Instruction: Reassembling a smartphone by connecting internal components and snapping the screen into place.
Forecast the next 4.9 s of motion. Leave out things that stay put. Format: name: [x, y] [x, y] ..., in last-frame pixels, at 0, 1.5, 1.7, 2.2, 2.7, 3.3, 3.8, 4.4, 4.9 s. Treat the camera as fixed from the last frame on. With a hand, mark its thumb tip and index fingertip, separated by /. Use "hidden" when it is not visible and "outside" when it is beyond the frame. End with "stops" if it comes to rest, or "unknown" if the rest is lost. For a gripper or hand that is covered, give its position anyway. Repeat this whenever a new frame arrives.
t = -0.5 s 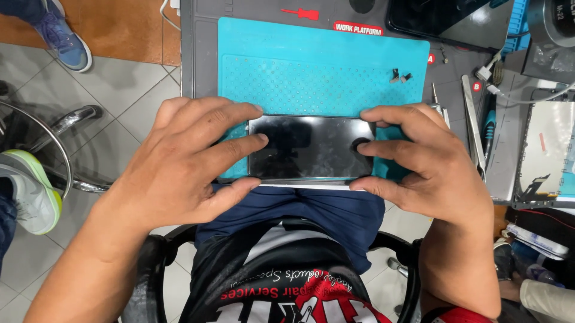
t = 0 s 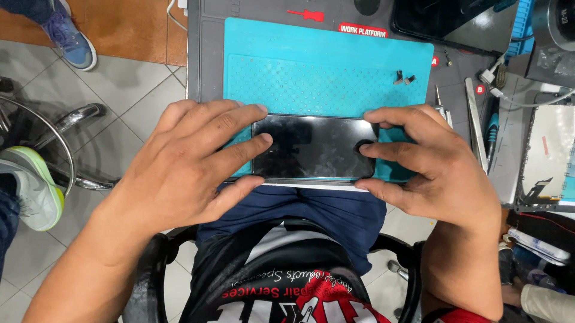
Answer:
black smartphone: [314, 147] [343, 215] [343, 217] [344, 222] [344, 228] [338, 228] [329, 231] [317, 229] [316, 236]
left hand: [262, 176]/[266, 139] [301, 221]/[318, 179] [301, 217]/[318, 184] [298, 217]/[319, 187] [291, 219]/[318, 191] [301, 227]/[318, 192] [285, 226]/[308, 200] [288, 243]/[297, 216] [288, 253]/[297, 228]
right hand: [360, 186]/[365, 151] [380, 242]/[409, 214] [378, 246]/[407, 220] [379, 254]/[408, 229] [379, 260]/[414, 234] [371, 257]/[404, 238] [360, 263]/[396, 249] [355, 237]/[378, 249] [351, 241]/[379, 252]

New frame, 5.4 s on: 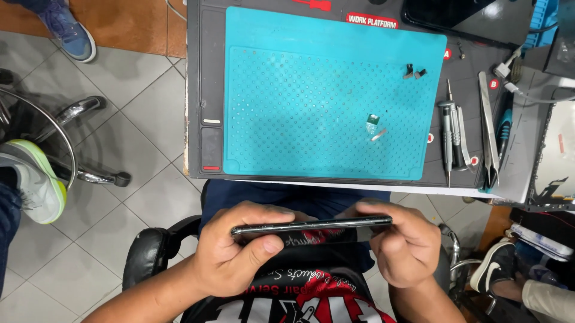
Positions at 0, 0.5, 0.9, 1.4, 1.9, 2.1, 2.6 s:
black smartphone: [312, 231] [312, 229] [322, 245] [331, 245] [336, 242] [331, 245] [321, 244]
left hand: [276, 241]/[286, 215] [277, 239]/[285, 215] [308, 262]/[302, 264] [316, 256]/[301, 265] [319, 250]/[304, 258] [308, 250]/[295, 258] [313, 246]/[314, 221]
right hand: [390, 238]/[367, 201] [385, 227]/[361, 209] [356, 229]/[336, 224] [353, 234]/[333, 231] [346, 250]/[334, 232] [361, 251]/[342, 244] [346, 245]/[349, 251]

